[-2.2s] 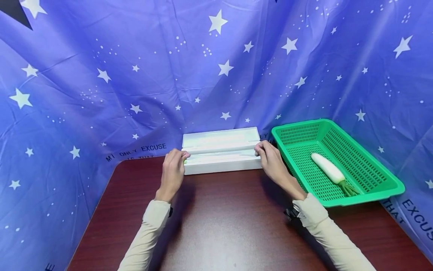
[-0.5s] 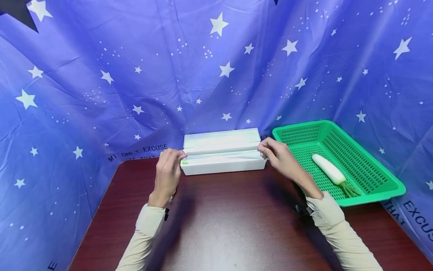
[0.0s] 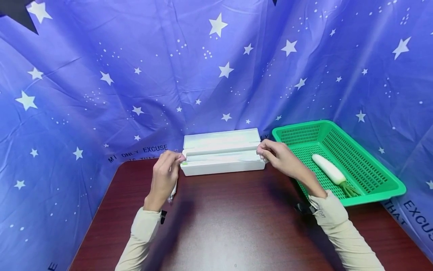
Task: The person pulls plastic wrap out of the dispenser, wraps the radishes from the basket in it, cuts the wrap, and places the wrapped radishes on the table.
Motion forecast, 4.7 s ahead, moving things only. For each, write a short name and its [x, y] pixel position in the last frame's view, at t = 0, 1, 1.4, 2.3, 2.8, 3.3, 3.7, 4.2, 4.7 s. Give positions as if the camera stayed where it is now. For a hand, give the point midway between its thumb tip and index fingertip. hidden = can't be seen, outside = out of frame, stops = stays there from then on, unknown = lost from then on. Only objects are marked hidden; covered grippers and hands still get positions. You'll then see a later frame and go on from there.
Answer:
clear plastic wrap sheet: [223, 156] [223, 185] [224, 187] [225, 190] stops
left hand: [186, 159] [195, 206] [196, 209] [199, 215] stops
right hand: [262, 154] [260, 191] [262, 195] [257, 202] [259, 204] [259, 208] stops

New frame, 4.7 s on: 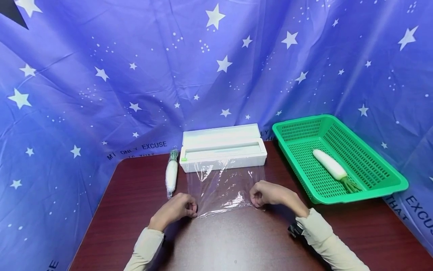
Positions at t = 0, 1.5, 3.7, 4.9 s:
white radish with green top: [333, 166] [333, 166] hidden [321, 162]
left hand: [197, 214] [189, 160] stops
right hand: [262, 206] [260, 185] unknown

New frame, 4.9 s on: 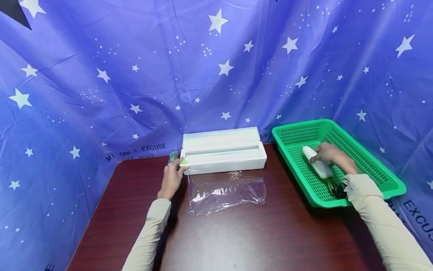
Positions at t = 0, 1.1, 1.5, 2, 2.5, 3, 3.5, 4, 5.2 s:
white radish with green top: [321, 166] [282, 144] [266, 155] [250, 169] [233, 183] [228, 192] [228, 189] [229, 186] [230, 186]
left hand: [189, 163] [189, 163] [189, 163] [189, 163] [189, 163] [189, 163] [189, 163] [189, 163] [200, 211]
right hand: [318, 161] [280, 143] [264, 156] [248, 169] [229, 186] [223, 194] [227, 192] [244, 197] [259, 200]

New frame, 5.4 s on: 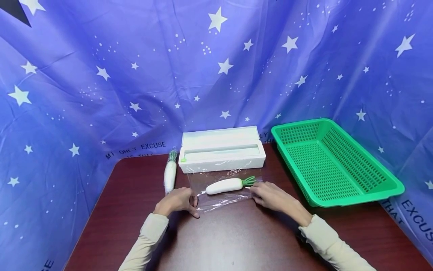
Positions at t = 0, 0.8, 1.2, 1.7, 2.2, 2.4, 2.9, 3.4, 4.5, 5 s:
clear plastic wrap sheet: [224, 190] [222, 183] [221, 183] [221, 182] [220, 182] [221, 182] [224, 181] stops
left hand: [199, 214] [194, 200] [193, 191] [192, 186] [190, 183] [200, 181] [218, 187] [219, 186] [217, 189] [222, 183]
right hand: [258, 198] [257, 190] [254, 181] [253, 175] [251, 178] [249, 180] [245, 186] [245, 183] [232, 181] [232, 184]

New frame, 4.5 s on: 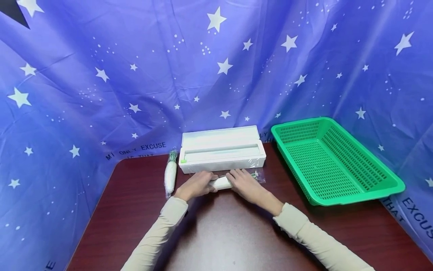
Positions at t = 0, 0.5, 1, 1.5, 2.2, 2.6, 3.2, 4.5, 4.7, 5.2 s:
left hand: [218, 189] [223, 183] [223, 184] [223, 180] [223, 174] [223, 174] [224, 178] [223, 178] [221, 177] [198, 160]

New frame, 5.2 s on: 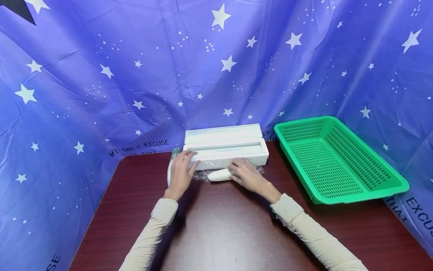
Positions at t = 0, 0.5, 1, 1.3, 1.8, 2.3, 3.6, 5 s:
left hand: [201, 158] [190, 157] stops
right hand: [232, 174] [228, 170] [213, 160] [203, 158] [191, 159] [186, 158] [202, 159] [244, 154]

